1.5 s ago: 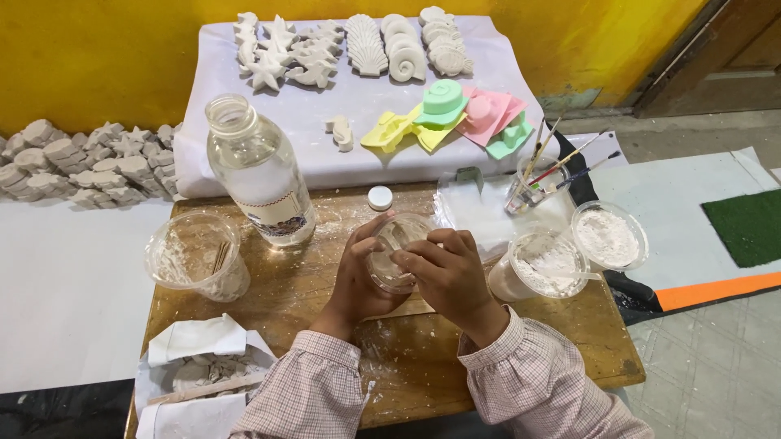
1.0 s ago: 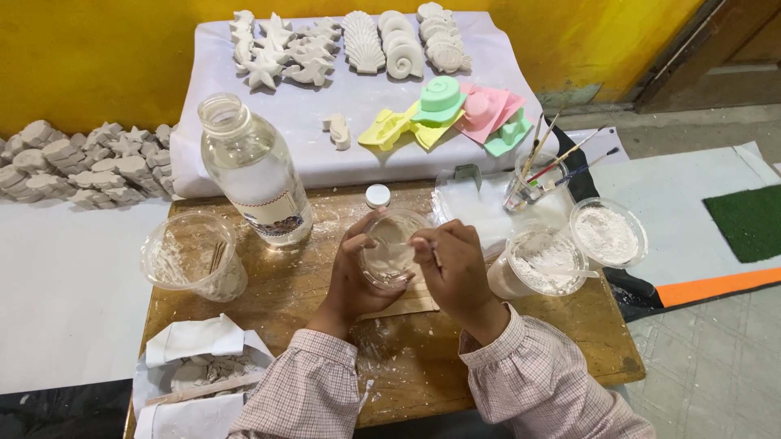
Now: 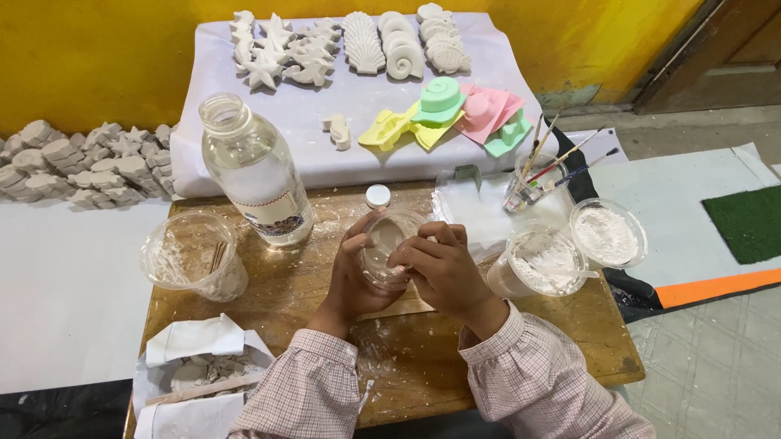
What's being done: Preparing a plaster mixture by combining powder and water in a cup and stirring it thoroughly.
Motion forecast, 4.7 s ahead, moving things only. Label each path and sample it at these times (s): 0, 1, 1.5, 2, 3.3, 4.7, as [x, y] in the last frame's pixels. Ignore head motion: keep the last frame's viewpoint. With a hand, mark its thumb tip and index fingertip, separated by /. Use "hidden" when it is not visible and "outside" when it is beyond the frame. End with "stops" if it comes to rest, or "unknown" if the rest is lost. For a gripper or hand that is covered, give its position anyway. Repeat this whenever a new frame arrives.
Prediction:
wooden stirring stick: [394, 270] [411, 244] [403, 261] [394, 259] [406, 249] [414, 249]
right hand: [396, 261]/[393, 262] [424, 251]/[419, 248] [408, 254]/[409, 252] [401, 257]/[403, 254] [419, 248]/[409, 250] [432, 253]/[422, 255]

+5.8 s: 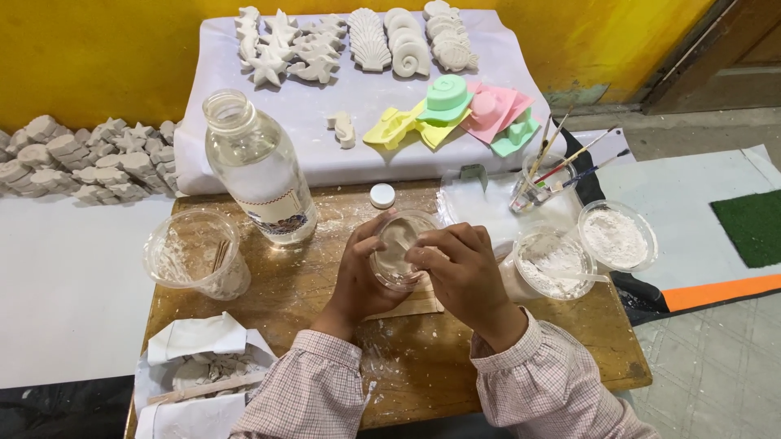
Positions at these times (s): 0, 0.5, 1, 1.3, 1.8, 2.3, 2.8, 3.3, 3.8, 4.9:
right hand: [418, 254]/[410, 258] [425, 253]/[417, 254] [415, 246]/[412, 245] [415, 250]/[411, 249] [409, 251]/[406, 253] [415, 249]/[409, 252] [436, 250]/[426, 254] [416, 248]/[410, 247] [422, 244]/[415, 247] [414, 249]/[407, 249]

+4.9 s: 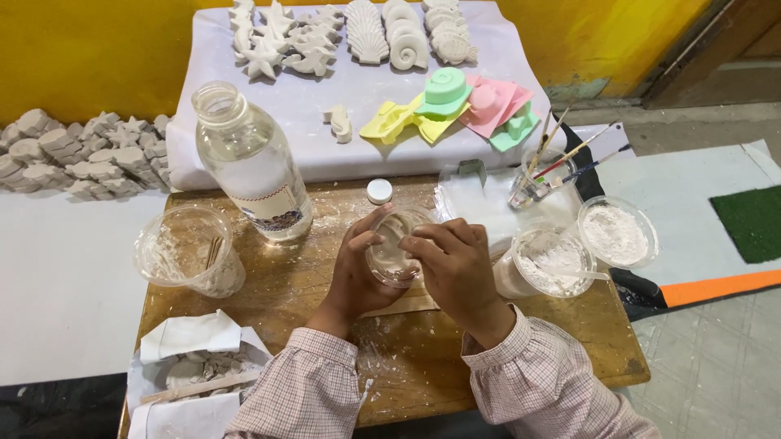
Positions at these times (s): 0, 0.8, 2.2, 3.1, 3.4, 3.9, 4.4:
wooden stirring stick: [399, 239] [413, 236] [406, 235] [409, 248] [401, 236] [398, 236] [381, 234]
right hand: [411, 246]/[404, 246] [423, 243]/[414, 247] [419, 242]/[410, 242] [422, 249]/[412, 255] [418, 242]/[407, 247] [409, 242]/[400, 245] [389, 231]/[378, 227]

